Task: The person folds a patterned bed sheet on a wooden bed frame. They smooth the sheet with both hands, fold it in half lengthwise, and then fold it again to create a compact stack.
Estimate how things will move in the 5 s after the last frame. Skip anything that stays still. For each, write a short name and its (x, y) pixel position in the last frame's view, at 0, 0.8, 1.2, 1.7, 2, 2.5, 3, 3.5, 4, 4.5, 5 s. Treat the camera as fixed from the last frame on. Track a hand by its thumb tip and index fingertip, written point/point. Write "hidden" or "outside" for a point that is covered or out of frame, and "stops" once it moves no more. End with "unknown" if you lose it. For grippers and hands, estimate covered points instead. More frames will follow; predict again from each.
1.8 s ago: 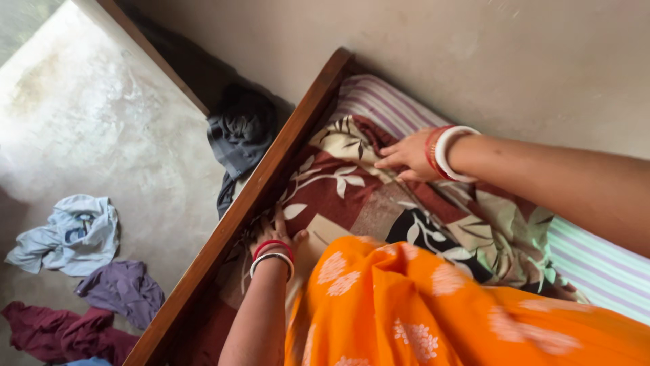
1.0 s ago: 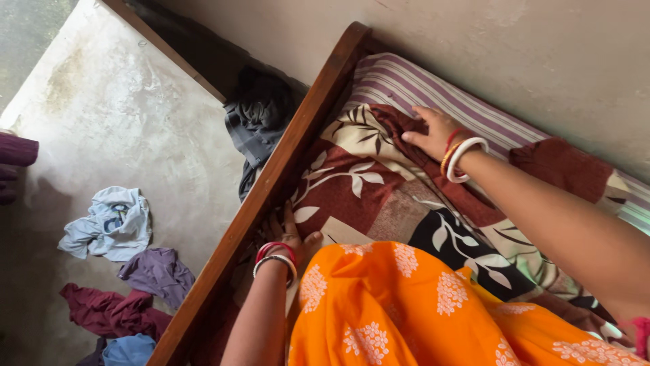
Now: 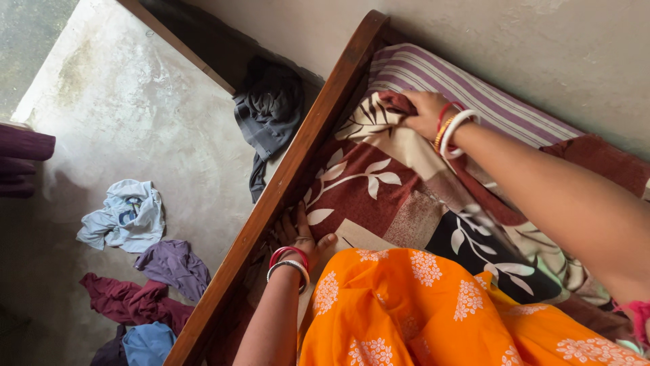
maroon, beige and black leaf-patterned bed sheet: (445, 220) (450, 210) (451, 210) (452, 206) (452, 205) (457, 207) (456, 197) (453, 199) (446, 205) (443, 203) (449, 203)
left hand: (337, 237)/(298, 202) (337, 238)/(298, 202) (337, 238)/(298, 202) (335, 239)/(297, 203) (331, 218)/(308, 184) (355, 122)/(342, 123) (357, 143)/(341, 128) (368, 149)/(343, 113) (357, 229)/(367, 210) (337, 218)/(317, 179) (368, 168)/(327, 150)
right hand: (398, 123)/(396, 102) (418, 164)/(436, 102) (444, 181)/(461, 149) (473, 140)/(485, 111) (465, 144)/(480, 104) (465, 173)/(484, 122) (479, 125)/(479, 116) (411, 257)/(399, 245) (428, 216)/(415, 180) (437, 201)/(427, 166) (436, 201)/(427, 166)

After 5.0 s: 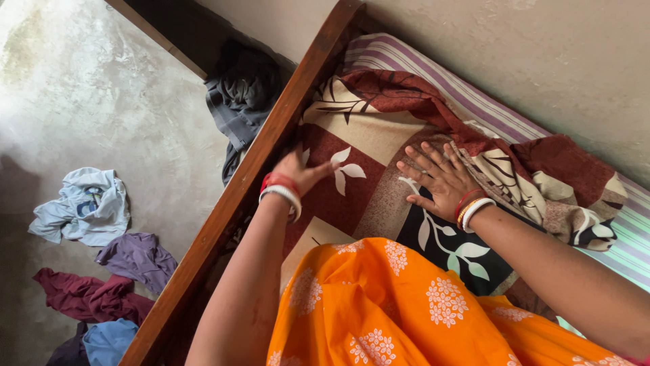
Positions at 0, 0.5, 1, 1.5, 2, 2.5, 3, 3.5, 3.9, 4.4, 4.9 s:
left hand: (340, 164)/(298, 144) (359, 137)/(327, 105) (348, 123)/(331, 87) (257, 254)/(235, 240) (261, 255)/(238, 244) (266, 258)/(249, 240) (279, 230)/(256, 227) (286, 224)/(267, 204) (296, 213)/(274, 200) (319, 179)/(299, 175) (382, 205)/(384, 161)

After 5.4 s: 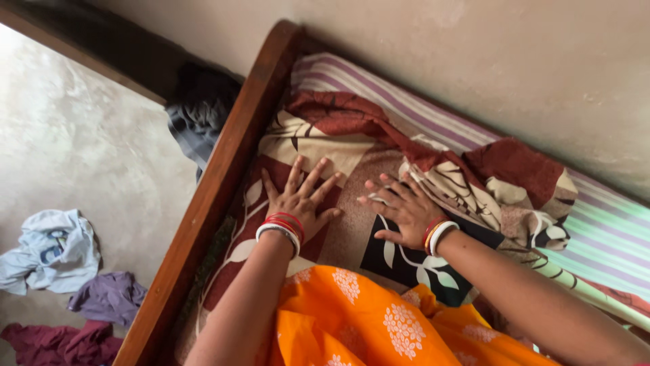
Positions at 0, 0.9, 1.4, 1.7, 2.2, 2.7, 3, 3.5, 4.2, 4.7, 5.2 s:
left hand: (340, 212)/(338, 171) (362, 218)/(338, 166) stops
right hand: (374, 235)/(362, 195) (411, 124)/(402, 111) (369, 208)/(364, 200) (438, 195)/(423, 184) (487, 111)/(478, 107) (386, 95)/(368, 83) (452, 145)/(434, 130) (508, 218)/(510, 194) (642, 142)/outside (516, 203)/(532, 171) (582, 151)/(600, 145)

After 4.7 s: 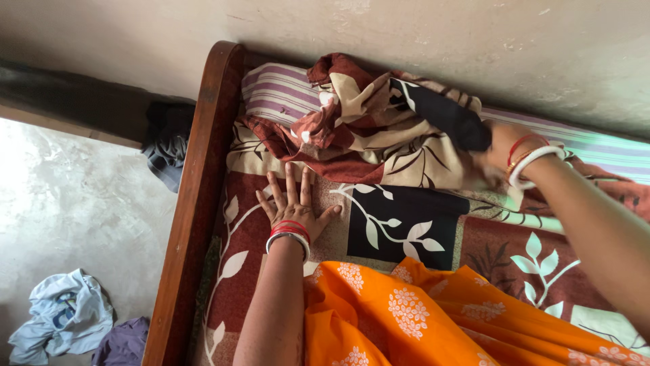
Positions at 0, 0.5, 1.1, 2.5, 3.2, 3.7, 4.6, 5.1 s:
left hand: (341, 210)/(308, 168) (340, 209)/(306, 167) (338, 208)/(305, 166) (320, 205)/(278, 153) (321, 210)/(280, 156) (322, 210)/(279, 156) (271, 149)/(241, 141) (261, 108)/(253, 108)
right hand: (479, 163)/(488, 130) (524, 100)/(537, 91) (391, 273)/(362, 261) (366, 183)/(357, 171) (334, 102)/(319, 76) (307, 77)/(302, 67) (269, 75)/(264, 61) (276, 66)/(287, 67)

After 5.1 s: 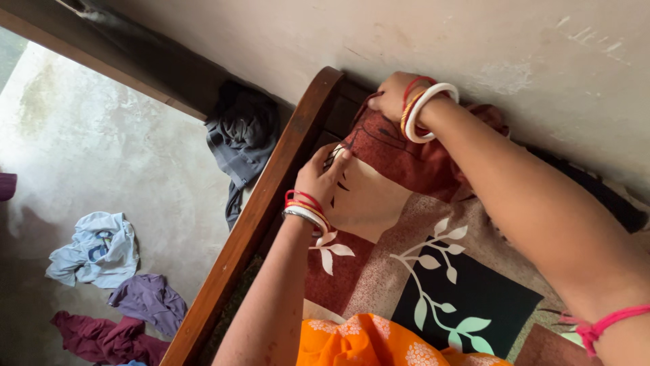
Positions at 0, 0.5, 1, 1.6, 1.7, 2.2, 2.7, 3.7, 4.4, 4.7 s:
left hand: (349, 153)/(338, 145) (349, 150)/(338, 144) (321, 257)/(300, 219) (314, 242)/(289, 212) (314, 242)/(289, 214) (309, 243)/(296, 212) (391, 336)/(423, 311) (356, 249)/(364, 209) (359, 262)/(366, 223) (360, 260)/(362, 219)
right hand: (373, 105)/(383, 107) (415, 111)/(404, 108) (393, 149)/(380, 119) (371, 231)/(350, 194) (373, 205)/(358, 165) (401, 340)/(378, 313) (424, 244)/(414, 206) (429, 236)/(423, 199) (483, 300)/(481, 261) (511, 308)/(520, 268)

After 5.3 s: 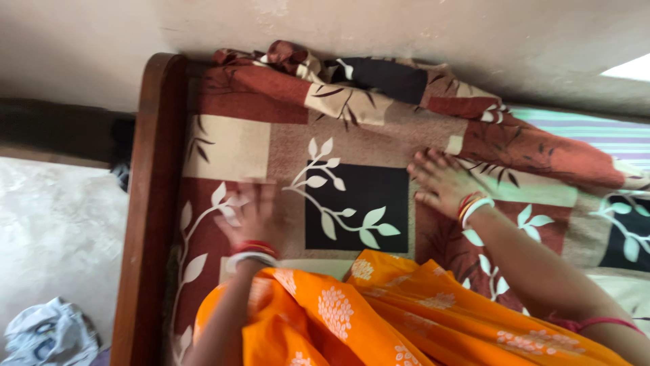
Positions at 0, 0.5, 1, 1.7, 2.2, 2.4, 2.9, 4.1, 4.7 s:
left hand: (290, 218)/(270, 181) (330, 254)/(323, 201) (330, 255)/(322, 200) (328, 255)/(323, 201) (327, 256)/(322, 201) (327, 256)/(322, 200) (327, 257)/(322, 201) (326, 259)/(322, 200) (325, 249)/(318, 194)
right hand: (414, 196)/(405, 164) (443, 303)/(429, 274) (453, 188)/(459, 159) (385, 267)/(365, 244) (419, 196)/(417, 163) (400, 203)/(402, 168) (373, 219)/(360, 191) (350, 187)/(338, 153) (346, 207)/(330, 174)

